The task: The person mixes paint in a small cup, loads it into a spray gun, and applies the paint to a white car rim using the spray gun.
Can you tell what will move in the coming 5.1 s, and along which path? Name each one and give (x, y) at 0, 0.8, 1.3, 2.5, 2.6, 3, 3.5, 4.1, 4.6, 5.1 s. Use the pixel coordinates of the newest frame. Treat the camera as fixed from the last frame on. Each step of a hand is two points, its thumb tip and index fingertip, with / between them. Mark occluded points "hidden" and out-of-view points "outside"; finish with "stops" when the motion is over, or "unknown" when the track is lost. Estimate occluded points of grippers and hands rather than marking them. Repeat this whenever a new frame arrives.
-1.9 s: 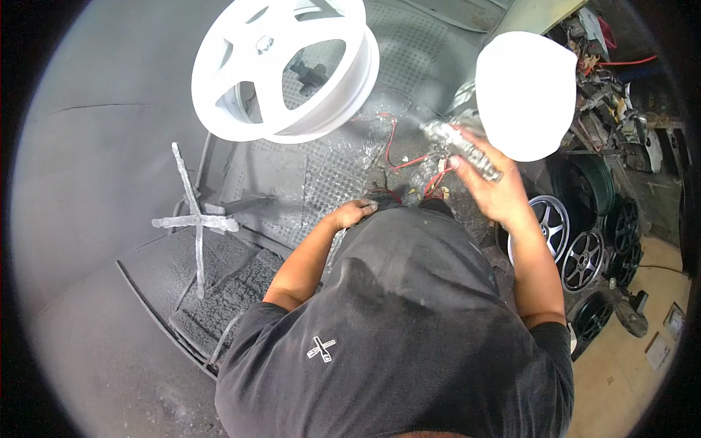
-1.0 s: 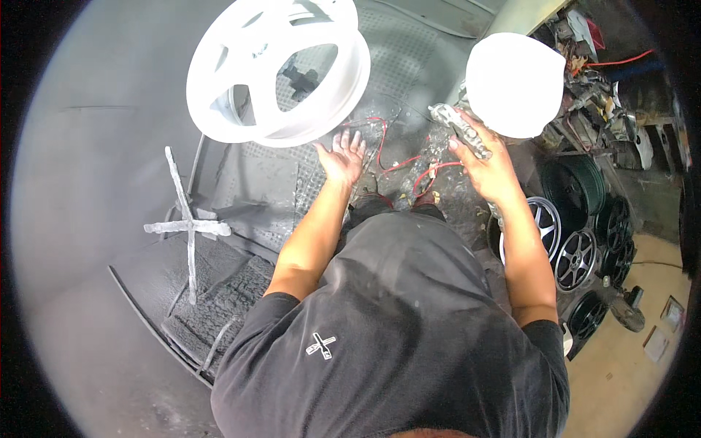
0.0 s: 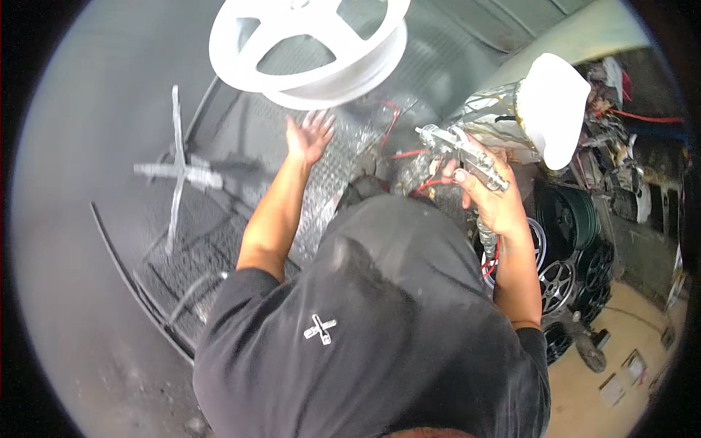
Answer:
metal spray gun with paint cup: (471, 148) (436, 160) (437, 181) (375, 246) (370, 261) (354, 318) (359, 339) (383, 364) (412, 377) (420, 366)
white paper paint strainer: (554, 109) (500, 92) (452, 137) (350, 240) (328, 265) (310, 355) (346, 395) (409, 424) (404, 411) (404, 411)
white five-spoke car rim: (308, 31) (323, 42) stops
left hand: (287, 116)/(318, 109) (412, 180)/(415, 171) (421, 175)/(422, 177) (345, 273)/(342, 267) (327, 298)/(322, 294) (328, 367)/(319, 367) (368, 395)/(363, 396) (418, 419)/(418, 419) (438, 376)/(438, 376) (432, 358)/(433, 354)
right hand: (455, 175)/(456, 143) (427, 189)/(417, 155) (437, 195)/(433, 174) (388, 258)/(373, 244) (377, 270)/(362, 260) (368, 326)/(361, 318) (375, 338)/(368, 337) (399, 364)/(387, 364) (423, 378)/(412, 377) (432, 368)/(425, 365)

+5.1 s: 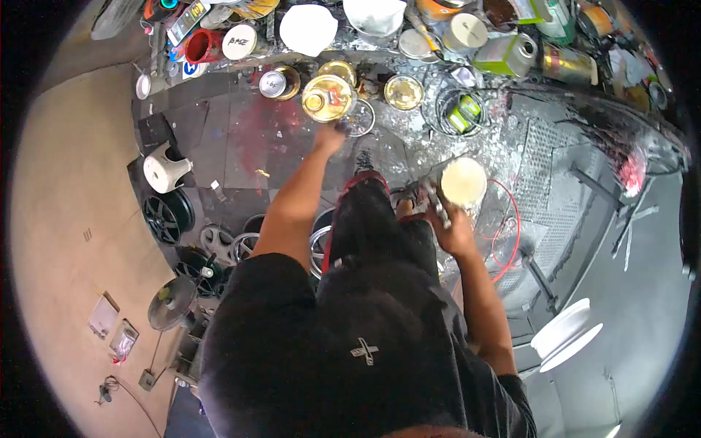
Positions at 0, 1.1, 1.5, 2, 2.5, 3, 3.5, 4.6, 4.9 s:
metal spray gun with paint cup: (446, 197) (437, 222) (450, 200) (441, 220) (425, 219) (430, 216) (429, 217) (419, 210) (419, 205)
green and white can with gold lid: (329, 99) (343, 117) (407, 250) (421, 261) (415, 247) (417, 248) (416, 250) (402, 246) (392, 238)
left hand: (349, 130)/(343, 128) (343, 127)/(337, 115) (410, 241)/(411, 231) (452, 249)/(447, 241) (444, 238)/(439, 227) (443, 238)/(439, 227) (443, 239)/(438, 226) (430, 231)/(424, 223) (418, 226)/(412, 218)
right hand: (431, 212)/(437, 199) (426, 240)/(429, 219) (447, 226)/(445, 203) (443, 238)/(439, 231) (426, 238)/(420, 231) (428, 232)/(423, 228) (427, 234)/(422, 230) (421, 230)/(417, 223) (421, 229)/(417, 220)

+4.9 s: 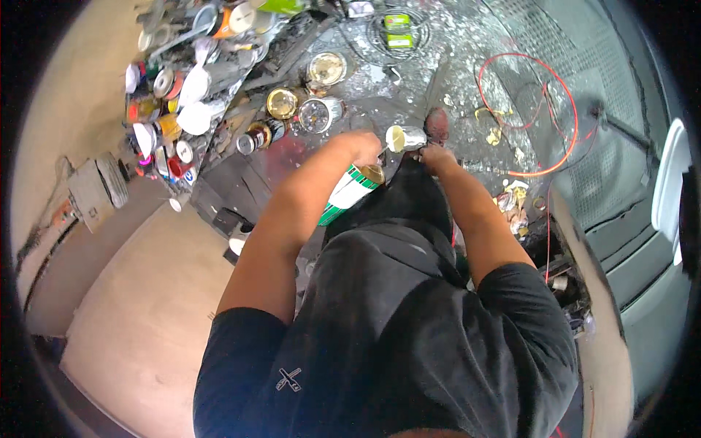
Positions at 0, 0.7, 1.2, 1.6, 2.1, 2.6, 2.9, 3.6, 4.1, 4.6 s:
metal spray gun with paint cup: (411, 140) (368, 136) (396, 137) (412, 139) (435, 137) (449, 142) (451, 140) (550, 62) hidden hidden
green and white can with gold lid: (350, 191) (289, 129) (280, 104) stops
left hand: (373, 163)/(368, 159) (297, 142)/(293, 132) (298, 121)/(285, 115) (393, 143)/(395, 145) (416, 142)/(420, 146) (422, 139)/(423, 146) (423, 140)/(425, 147) (442, 162)/(441, 146) (421, 170)/(413, 171) (597, 69)/(597, 53)
right hand: (430, 161)/(424, 155) (370, 157)/(364, 140) (390, 171)/(384, 146) (408, 171)/(398, 146) (433, 166)/(431, 150) (443, 168)/(442, 152) (448, 167)/(442, 150) (514, 82)/(515, 66) unknown

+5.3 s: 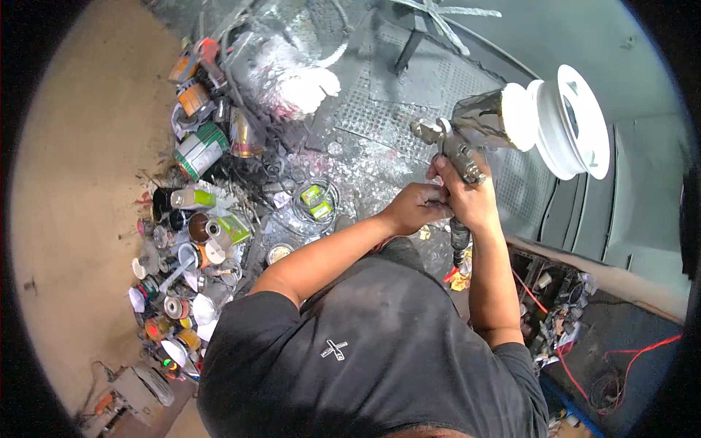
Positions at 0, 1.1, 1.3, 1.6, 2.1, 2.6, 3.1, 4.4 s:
metal spray gun with paint cup: (466, 142) (575, 236) (567, 214) (578, 215) (588, 214) (587, 233) (584, 230) (585, 226)
white five-spoke car rim: (570, 124) (570, 124) (570, 124) (570, 124) (581, 126) (591, 135) (605, 144) (608, 144)
left hand: (446, 214)/(447, 208) (450, 178)/(446, 181) (466, 162)/(457, 167) (508, 136)/(501, 151) (522, 120)/(519, 137) (509, 96)/(506, 113) (485, 156)/(476, 165) (528, 130)/(525, 147)
right hand: (436, 162)/(436, 157) (566, 227)/(572, 227) (559, 206)/(561, 206) (569, 207)/(577, 207) (582, 206)/(585, 201) (581, 222)/(582, 221) (579, 221)/(582, 224) (579, 218)/(584, 218)

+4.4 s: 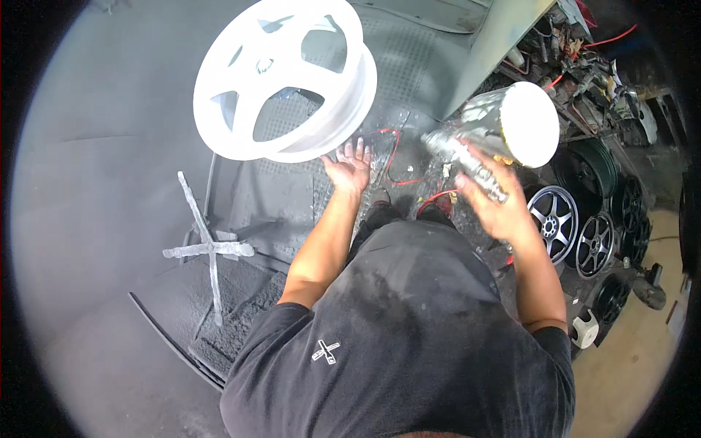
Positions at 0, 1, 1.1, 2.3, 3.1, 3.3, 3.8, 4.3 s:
metal spray gun with paint cup: (476, 153) (493, 119) (491, 119) (520, 126) (524, 115) (494, 159) (544, 105) (546, 132)
left hand: (318, 153)/(343, 139) (346, 203)/(356, 203) (359, 212)/(366, 214) (286, 175)/(313, 158) (387, 265)/(403, 265) (394, 261)/(407, 261) (398, 265)/(394, 270) (394, 258)/(387, 256)
right hand: (462, 184)/(460, 149) (473, 150)/(474, 116) (473, 144)/(475, 111) (500, 146)/(505, 109) (512, 138)/(508, 108) (493, 190)/(482, 162) (528, 127)/(524, 97) (537, 169)/(523, 133)

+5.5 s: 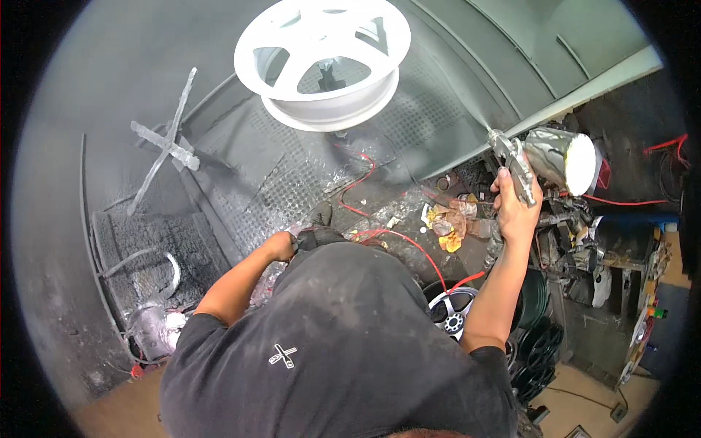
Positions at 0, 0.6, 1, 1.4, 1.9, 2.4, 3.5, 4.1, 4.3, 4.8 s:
metal spray gun with paint cup: (524, 162) (406, 204) (413, 85) (343, 24) (336, 13) (335, 29) (349, 38) (354, 35) (353, 34) (304, 37)
white five-spoke car rim: (323, 57) (323, 57) (323, 57) (323, 57) (323, 57) (323, 57) (317, 48) stops
left hand: (291, 252)/(289, 251) (309, 164)/(310, 159) (338, 204)/(349, 209) (304, 182)/(313, 190) (255, 57)/(267, 50) (291, 42)/(300, 40) (311, 49)/(321, 54) (328, 39)/(335, 39) (315, 19)/(324, 21) (286, 39)/(294, 32)
right hand: (501, 169)/(513, 150) (389, 237)/(387, 202) (389, 116)/(399, 87) (328, 40)/(330, 41) (322, 25)/(327, 28) (313, 41)/(326, 35) (327, 49)/(343, 44) (332, 46)/(348, 41) (330, 45)/(346, 41) (284, 49)/(297, 43)

